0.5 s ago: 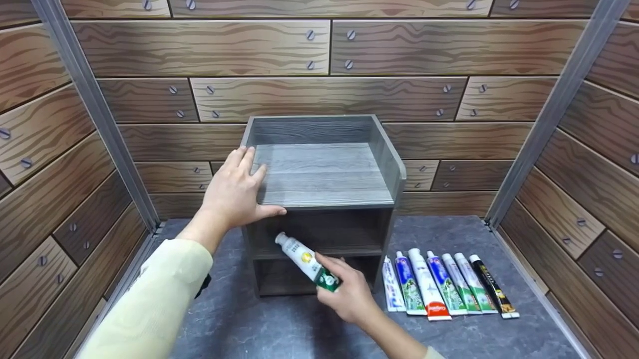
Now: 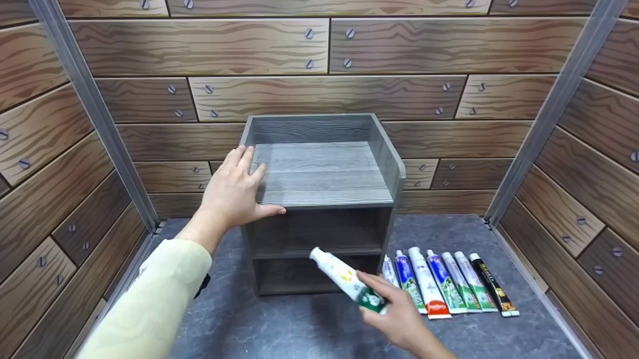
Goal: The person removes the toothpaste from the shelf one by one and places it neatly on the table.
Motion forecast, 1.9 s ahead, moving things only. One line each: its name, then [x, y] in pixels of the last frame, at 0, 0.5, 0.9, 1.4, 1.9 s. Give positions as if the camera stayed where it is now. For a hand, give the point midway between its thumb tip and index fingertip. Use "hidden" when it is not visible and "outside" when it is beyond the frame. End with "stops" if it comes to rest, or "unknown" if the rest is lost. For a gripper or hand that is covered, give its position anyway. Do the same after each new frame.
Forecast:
white and green toothpaste tube: [346, 278] [404, 294] [458, 282] [503, 269] [507, 276]
right hand: [366, 292] [422, 307] [472, 293] [513, 279] [517, 283]

